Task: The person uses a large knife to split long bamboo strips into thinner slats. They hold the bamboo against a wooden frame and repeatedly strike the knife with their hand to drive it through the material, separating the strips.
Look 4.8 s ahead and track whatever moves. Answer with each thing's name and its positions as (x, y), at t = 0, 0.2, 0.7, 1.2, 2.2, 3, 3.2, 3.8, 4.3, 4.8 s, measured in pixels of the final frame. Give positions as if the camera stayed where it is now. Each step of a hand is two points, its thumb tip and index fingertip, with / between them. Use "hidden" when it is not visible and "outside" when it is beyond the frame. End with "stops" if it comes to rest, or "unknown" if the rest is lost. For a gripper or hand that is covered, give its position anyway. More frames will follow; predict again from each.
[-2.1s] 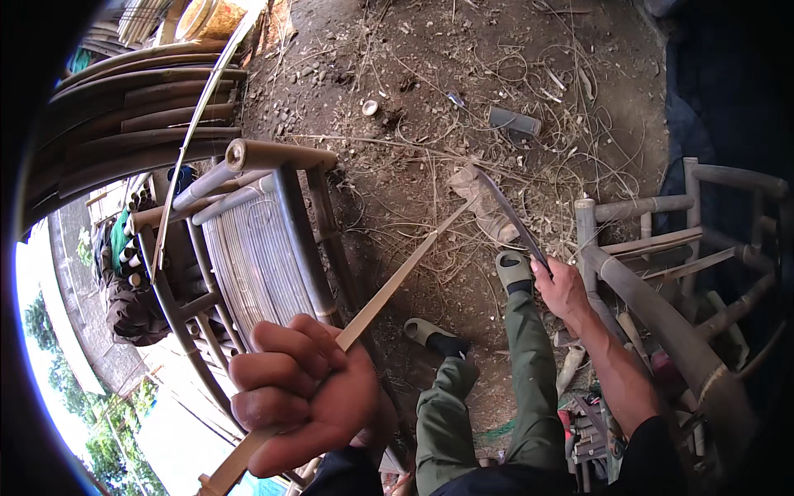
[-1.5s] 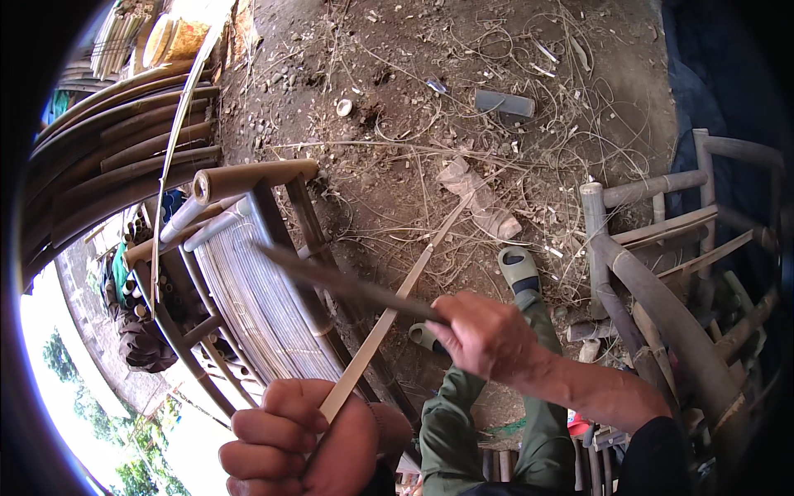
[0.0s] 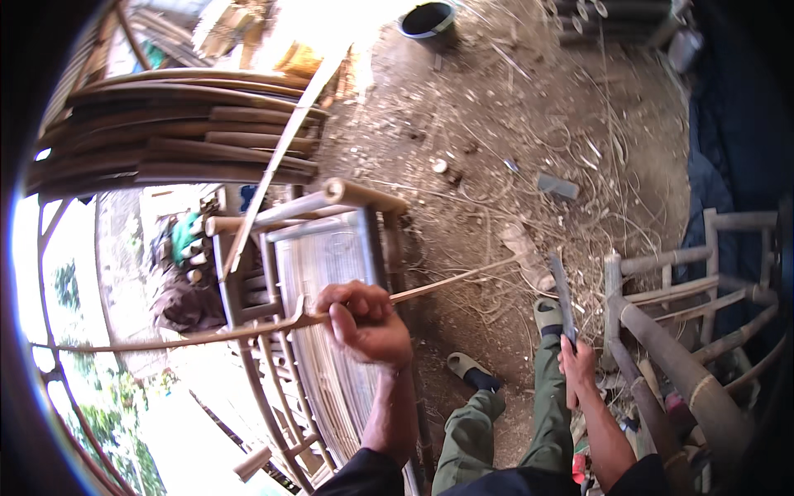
large knife: (566, 316) (588, 366) outside (303, 413) (533, 366) (530, 281) (522, 274) (534, 276) (547, 310) (336, 463)
long thin bamboo strip: (310, 319) (197, 349) (354, 489) hidden (434, 435) (486, 376) (499, 319) (490, 308) (339, 435) (306, 454)
left hand: (326, 307)/(345, 299) (179, 340)/(187, 322) (324, 469)/(354, 471) unknown
right hand: (563, 339)/(560, 349) (561, 382)/(561, 367) outside/(381, 495) (377, 495)/(416, 455) (549, 391)/(558, 390) (541, 302)/(547, 310) (538, 294)/(543, 299) (542, 296)/(546, 303) (535, 296)/(522, 307) (297, 461)/(315, 453)

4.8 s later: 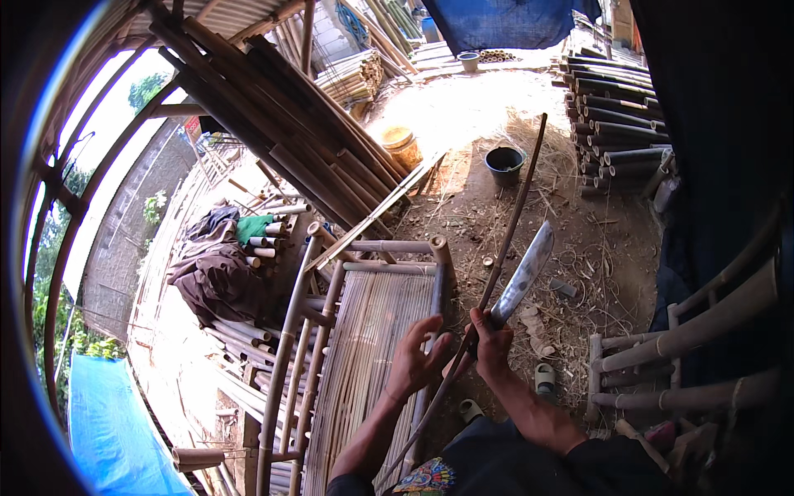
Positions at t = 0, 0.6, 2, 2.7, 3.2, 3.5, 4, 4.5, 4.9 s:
large knife: (511, 295) (485, 289) (457, 314) (498, 249) (504, 250) (528, 221) (570, 147) (454, 339) (475, 254)
long thin bamboo strip: (481, 308) (454, 282) (453, 302) (479, 331) (484, 332) (495, 334) (510, 335) (455, 304) (469, 321)
left hand: (448, 337)/(438, 318) (416, 232)/(426, 235) (456, 352)/(459, 345) (454, 422)/(456, 409) (446, 431)/(449, 416) (449, 440)/(451, 427) (424, 475)/(426, 470) (447, 349)/(454, 338) (452, 381)/(455, 364)
right hand: (475, 311)/(478, 317) (447, 338)/(456, 338) (469, 331)/(495, 321) (515, 271)/(533, 270) (521, 274)/(541, 268) (541, 243)/(559, 247) (591, 172)/(606, 182) (471, 357)/(497, 332) (492, 285)/(514, 284)

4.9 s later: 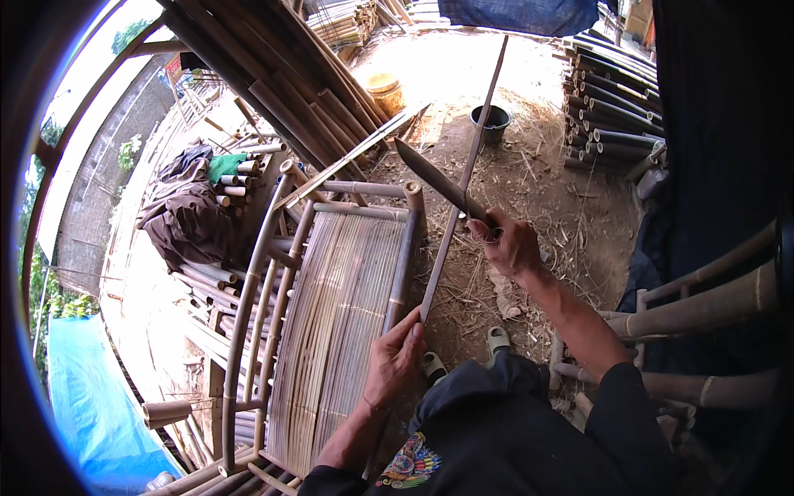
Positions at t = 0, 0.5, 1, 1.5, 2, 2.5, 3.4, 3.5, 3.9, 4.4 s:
large knife: (453, 193) (452, 237) (494, 179) (584, 103) (415, 268) (442, 218) (519, 146) (544, 119) (473, 201) (468, 219)
long thin bamboo strip: (440, 263) (452, 269) (472, 261) (485, 275) (415, 239) (431, 256) (470, 281) (473, 292) (437, 249) (456, 249)
left hand: (418, 327)/(422, 309) (408, 373)/(412, 353) (412, 389)/(416, 368) (372, 438)/(381, 426) (391, 285)/(413, 276) (403, 334)/(420, 316) (375, 429)/(397, 415) (365, 437)/(387, 425) (403, 340)/(417, 333) (429, 326)/(437, 310)
right hand: (468, 227)/(490, 231) (483, 253)/(500, 242) (513, 211)/(527, 214) (593, 124)/(597, 146) (430, 291)/(462, 273) (456, 241)/(482, 232) (542, 170)/(561, 176) (564, 147)/(580, 160) (495, 231)/(517, 229) (481, 242)/(506, 232)

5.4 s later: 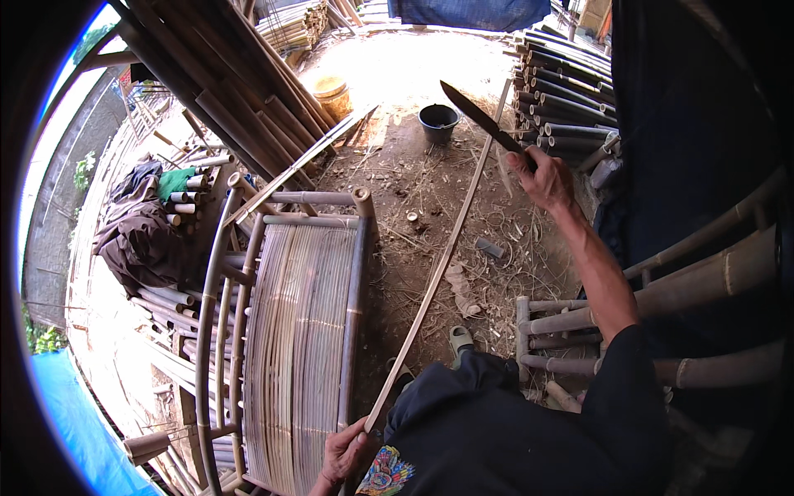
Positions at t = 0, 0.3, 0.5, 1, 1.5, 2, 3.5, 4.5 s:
large knife: (489, 125) (515, 100) (511, 114) (509, 204) (451, 222) (419, 149) (467, 154) (374, 299)
long thin bamboo strip: (438, 275) (447, 279) (445, 280) (341, 239) (358, 303) (403, 245) (438, 242) (392, 252)
left hand: (364, 434)/(368, 418) (362, 439)/(366, 423) (367, 432)/(372, 416) (343, 335)/(332, 316) (391, 278)/(402, 276) (388, 333)/(395, 322) (378, 407)/(379, 395) (382, 311)/(391, 297)
right hand: (512, 152)/(527, 163) (533, 127)/(545, 139) (531, 136)/(543, 146) (492, 201)/(499, 214) (424, 227)/(420, 241) (438, 182)/(454, 192) (488, 182)/(508, 189) (394, 320)/(419, 296)

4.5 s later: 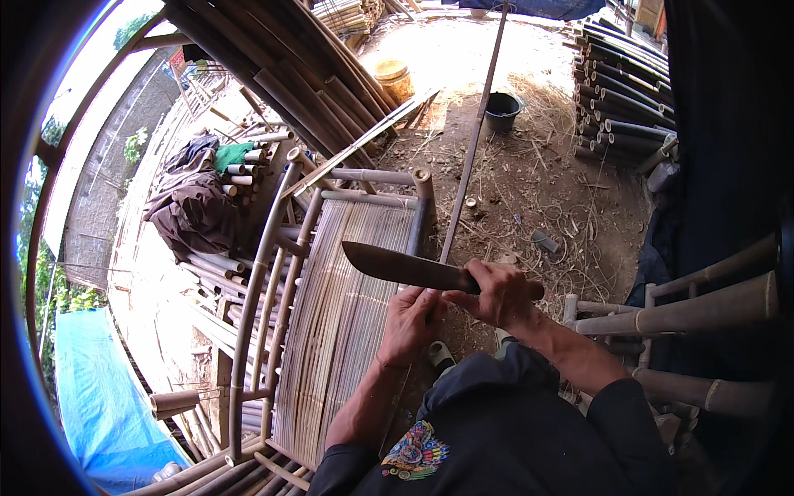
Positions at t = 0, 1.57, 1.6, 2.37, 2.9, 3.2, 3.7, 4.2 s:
large knife: (429, 274) (620, 100) (631, 90) (451, 262) (511, 175) (553, 133) (540, 148) (481, 231)
long thin bamboo strip: (452, 229) (528, 238) (529, 239) (472, 219) (504, 226) (501, 240) (488, 213) (493, 217)
left hand: (435, 287)/(446, 274) (373, 423)/(388, 416) (368, 426)/(383, 420) (433, 302)/(450, 281) (432, 354)/(452, 335) (390, 411)/(413, 397) (416, 362)/(430, 350) (446, 329)/(460, 314)
right hand: (447, 297)/(473, 276) (625, 119)/(632, 137) (637, 112)/(642, 132) (467, 279)/(498, 258) (522, 202)/(549, 202) (572, 161)/(591, 163) (561, 187)/(574, 196) (502, 251)/(526, 236)

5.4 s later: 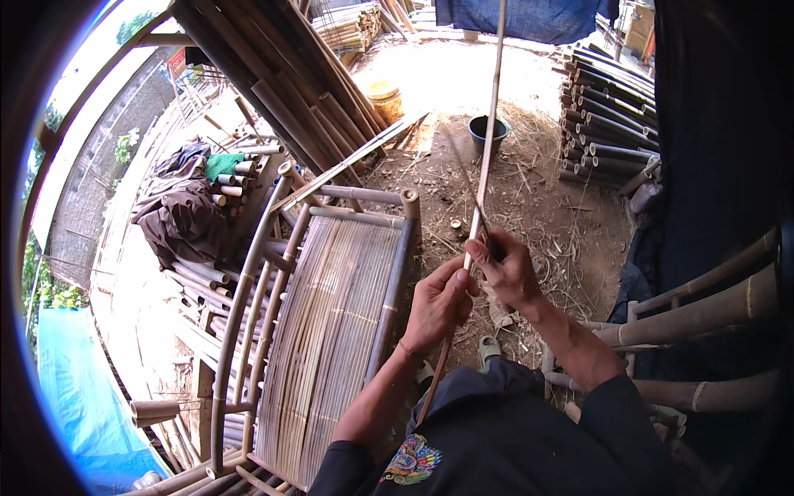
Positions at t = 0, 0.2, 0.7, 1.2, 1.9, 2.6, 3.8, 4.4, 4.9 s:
large knife: (476, 208) (447, 255) (512, 170) (506, 192) (651, 126) (525, 195) (615, 134) (454, 274) (469, 250)
long thin bamboo strip: (478, 217) (459, 222) (495, 229) (497, 245) (486, 283) (494, 254) (502, 287) (473, 241) (479, 235)
left hand: (464, 274)/(470, 256) (448, 276)/(452, 261) (435, 359)/(442, 341) (421, 387)/(425, 372) (347, 444)/(351, 454) (437, 359)/(438, 346) (354, 426)/(354, 434) (450, 293)/(457, 284) (445, 324)/(446, 305)
right hand: (469, 247)/(479, 250) (465, 278)/(489, 253) (528, 197)/(544, 200) (527, 216)/(541, 220) (651, 136)/(649, 161) (535, 219)/(551, 233) (624, 157)/(630, 176) (472, 293)/(497, 279) (487, 274)/(505, 267)

